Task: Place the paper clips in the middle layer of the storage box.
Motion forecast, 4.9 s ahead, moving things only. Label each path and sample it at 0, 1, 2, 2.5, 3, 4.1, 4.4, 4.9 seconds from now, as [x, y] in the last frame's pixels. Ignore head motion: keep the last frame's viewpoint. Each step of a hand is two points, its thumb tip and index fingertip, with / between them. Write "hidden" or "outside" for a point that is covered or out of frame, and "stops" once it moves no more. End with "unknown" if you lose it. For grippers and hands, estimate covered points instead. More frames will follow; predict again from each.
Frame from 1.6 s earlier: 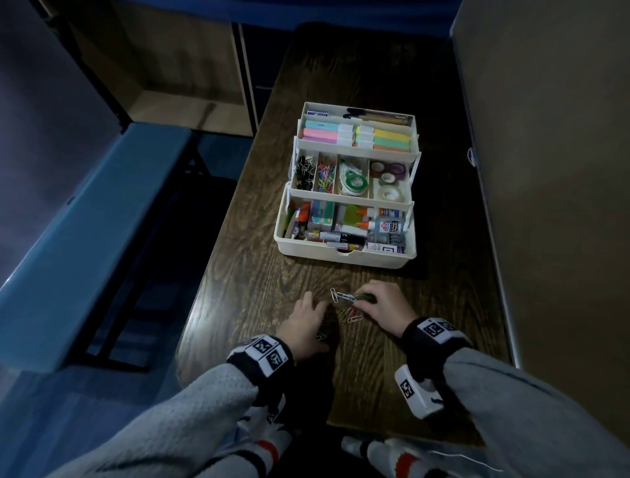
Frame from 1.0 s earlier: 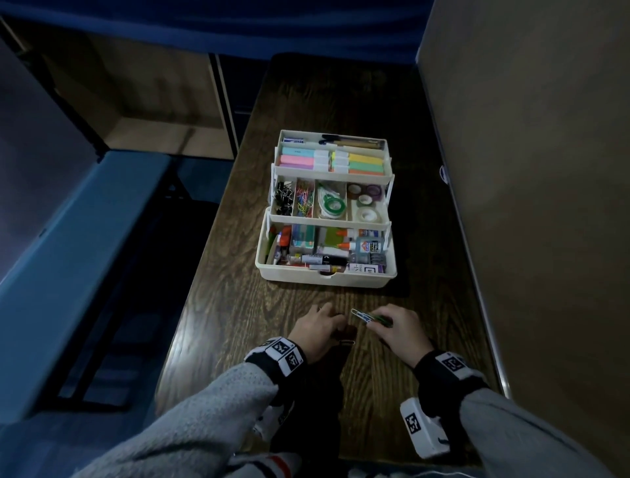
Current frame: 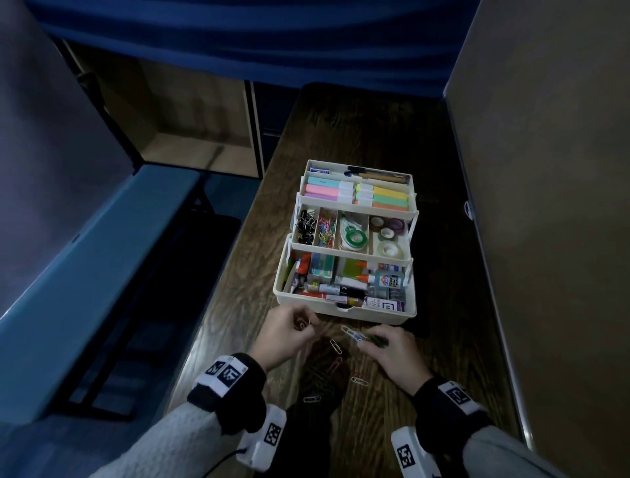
bunch of colored paper clips: [358, 336] [329, 218] hidden hidden hidden hidden hidden hidden
bunch of blue, white and pink paper clips: [336, 355] [336, 355] [336, 355] [336, 355] [336, 355] [336, 355] [336, 355] [339, 371]
left hand: [311, 328]/[315, 327] [310, 219]/[324, 216] [308, 301]/[309, 303] [325, 412]/[325, 359] [313, 413]/[310, 361] [293, 386]/[291, 366] [311, 394]/[312, 354] [319, 374]/[320, 361]
right hand: [358, 342]/[358, 332] [325, 224]/[327, 221] [346, 347]/[345, 337] [330, 382]/[328, 354] [373, 381]/[376, 362] [339, 368]/[338, 368] [339, 365]/[336, 362] [340, 372]/[337, 368]

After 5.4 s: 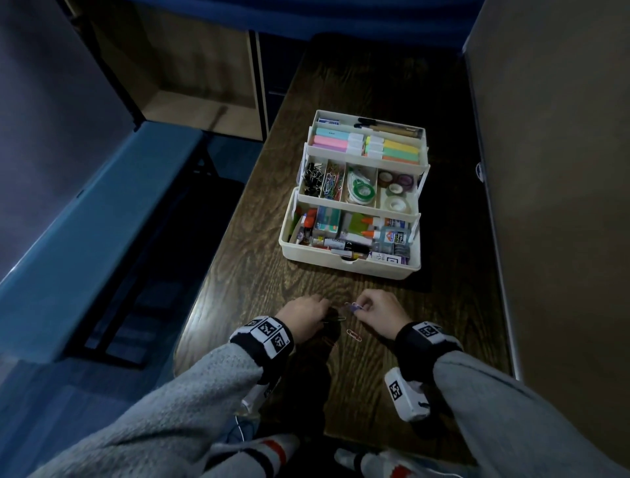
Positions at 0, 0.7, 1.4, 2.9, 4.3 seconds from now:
bunch of blue, white and pink paper clips: [354, 307] [349, 326] [358, 324] [335, 167] hidden
few colored paper clips: [335, 318] hidden hidden [326, 162] hidden
left hand: [323, 317]/[323, 306] [332, 335]/[332, 327] [330, 325]/[334, 315] [329, 181]/[323, 179] [315, 327]/[316, 320]
right hand: [355, 312]/[357, 311] [351, 326]/[351, 323] [359, 332]/[364, 330] [347, 172]/[339, 178] [354, 321]/[349, 316]

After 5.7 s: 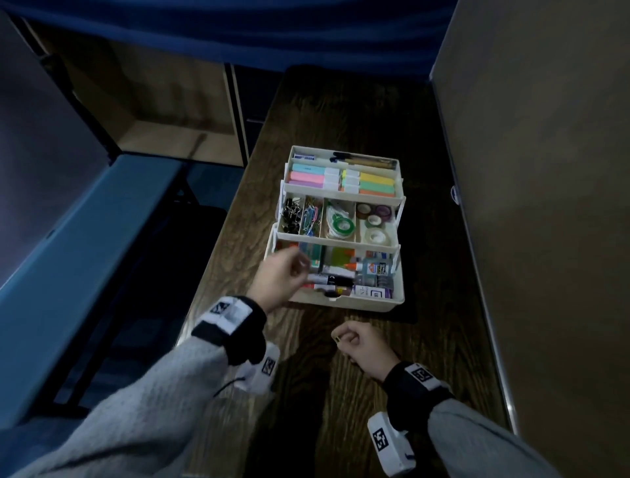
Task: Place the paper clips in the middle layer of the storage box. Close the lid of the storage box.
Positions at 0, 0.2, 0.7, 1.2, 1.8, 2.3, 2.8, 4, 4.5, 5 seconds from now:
white tiered storage box with clear lid: [339, 230] [339, 230] [339, 230] [339, 230] [339, 230] [339, 230] [337, 229] [331, 272] [331, 272] [331, 297]
yellow paper clip: [337, 339] [338, 326] [328, 270] [319, 216] hidden hidden hidden hidden hidden hidden
left hand: [307, 272]/[309, 266] [310, 220]/[305, 212] [306, 214]/[306, 215] [268, 251]/[273, 251] [217, 330]/[227, 327] [219, 299]/[228, 303] [266, 239]/[268, 268] [264, 194]/[278, 220] [250, 181]/[271, 206] [237, 240]/[266, 264]
right hand: [339, 342]/[332, 337] [340, 331]/[340, 323] [338, 275]/[341, 273] [322, 215]/[320, 217] [446, 361]/[432, 357] [431, 340]/[420, 336] [404, 285]/[399, 282] [415, 214]/[389, 229] [444, 208]/[414, 222] [443, 266]/[412, 274]

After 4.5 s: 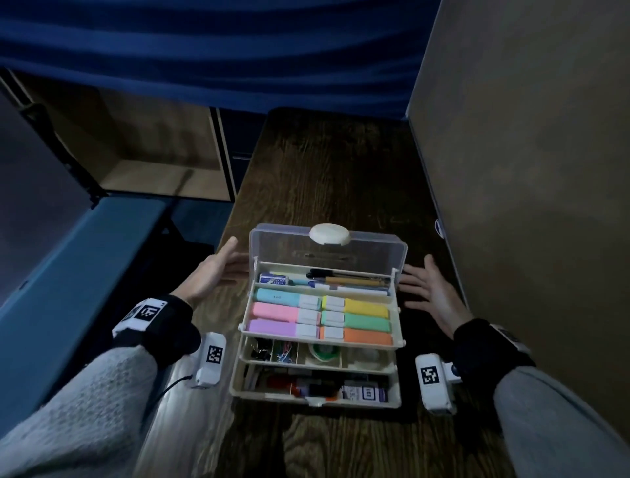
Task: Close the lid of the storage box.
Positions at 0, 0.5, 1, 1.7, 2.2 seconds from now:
white tiered storage box with clear lid: [321, 321] [321, 354] [320, 358] [329, 305] [328, 305]
left hand: [234, 235]/[257, 256] [221, 302]/[252, 321] [263, 351]/[258, 342] [276, 291]/[267, 301] [277, 290]/[266, 298]
right hand: [429, 254]/[401, 265] [433, 314]/[403, 322] [390, 359]/[390, 350] [350, 345]/[363, 352] [311, 337]/[321, 339]

